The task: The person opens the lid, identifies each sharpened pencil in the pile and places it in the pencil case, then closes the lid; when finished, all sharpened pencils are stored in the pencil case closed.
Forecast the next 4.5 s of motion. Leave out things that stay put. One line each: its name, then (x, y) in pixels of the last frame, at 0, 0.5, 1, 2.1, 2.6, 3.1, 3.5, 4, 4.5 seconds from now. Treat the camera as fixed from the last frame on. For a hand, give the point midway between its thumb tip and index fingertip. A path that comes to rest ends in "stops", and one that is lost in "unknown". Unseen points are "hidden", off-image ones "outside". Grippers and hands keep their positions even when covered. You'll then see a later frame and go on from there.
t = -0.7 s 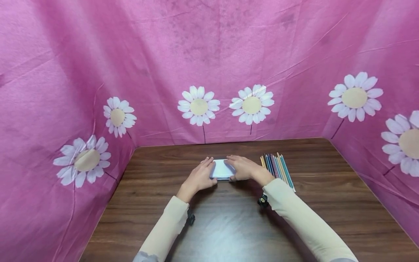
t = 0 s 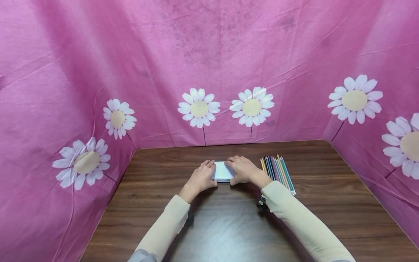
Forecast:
white hinged pencil case: (223, 172) (223, 171) (226, 172) (227, 167) (227, 166) (229, 166) stops
right hand: (232, 174) (232, 174) (232, 171) (246, 145) (254, 145) (255, 146) (255, 150) (256, 149) (260, 147)

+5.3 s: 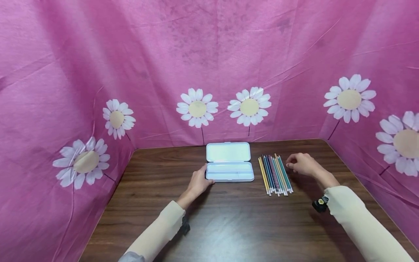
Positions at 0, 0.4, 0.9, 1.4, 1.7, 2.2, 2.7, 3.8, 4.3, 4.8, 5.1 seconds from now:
pale blue pencil: (286, 174) (286, 174) (289, 175) (290, 175) (287, 170) (271, 160) (253, 157) (229, 165) (229, 169) (230, 172) (230, 173)
right hand: (293, 166) (293, 175) (295, 176) (295, 176) (292, 171) (277, 163) (260, 159) (238, 166) (235, 168) stops

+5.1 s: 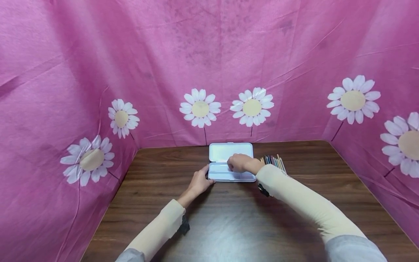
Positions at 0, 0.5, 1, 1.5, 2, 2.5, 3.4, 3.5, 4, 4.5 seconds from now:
teal pencil: (286, 176) (286, 176) (286, 176) (286, 176) (286, 176) (287, 176) (290, 175) (290, 175) (284, 165) (265, 155)
right hand: (238, 171) (249, 163) (276, 158) (291, 167) (293, 174) (295, 176) (294, 176) (294, 175) (288, 165) (270, 157)

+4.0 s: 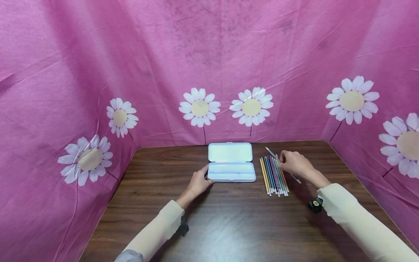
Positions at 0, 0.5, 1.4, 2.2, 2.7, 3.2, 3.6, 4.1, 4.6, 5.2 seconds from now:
teal pencil: (283, 165) (265, 155) (236, 159) (231, 165) (230, 170) stops
right hand: (287, 165) (269, 157) (243, 160) (236, 167) (235, 170) (236, 170) (242, 166) (264, 159) (284, 165) (288, 172)

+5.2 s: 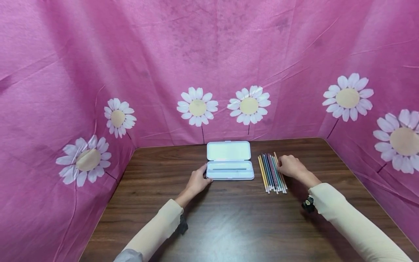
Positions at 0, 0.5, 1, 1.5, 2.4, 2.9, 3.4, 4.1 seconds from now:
yellow pencil: (279, 173) (279, 173) (281, 175) (282, 175) (266, 158) (245, 154) (232, 158) (229, 166)
right hand: (286, 170) (289, 171) (287, 172) (287, 173) (269, 160) (251, 156) (239, 158) (232, 164)

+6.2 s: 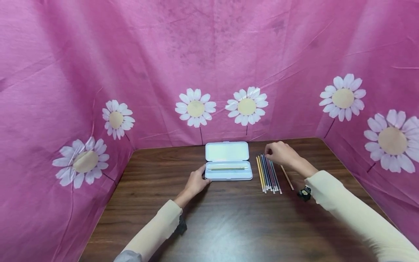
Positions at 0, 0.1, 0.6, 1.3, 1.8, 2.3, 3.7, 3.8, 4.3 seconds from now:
green pencil: (276, 175) (276, 175) (276, 175) (279, 177) (280, 177) (271, 167) (231, 158) (229, 159) (228, 163)
right hand: (272, 156) (275, 158) (280, 169) (285, 174) (280, 174) (275, 165) (236, 159) (234, 160) (231, 162)

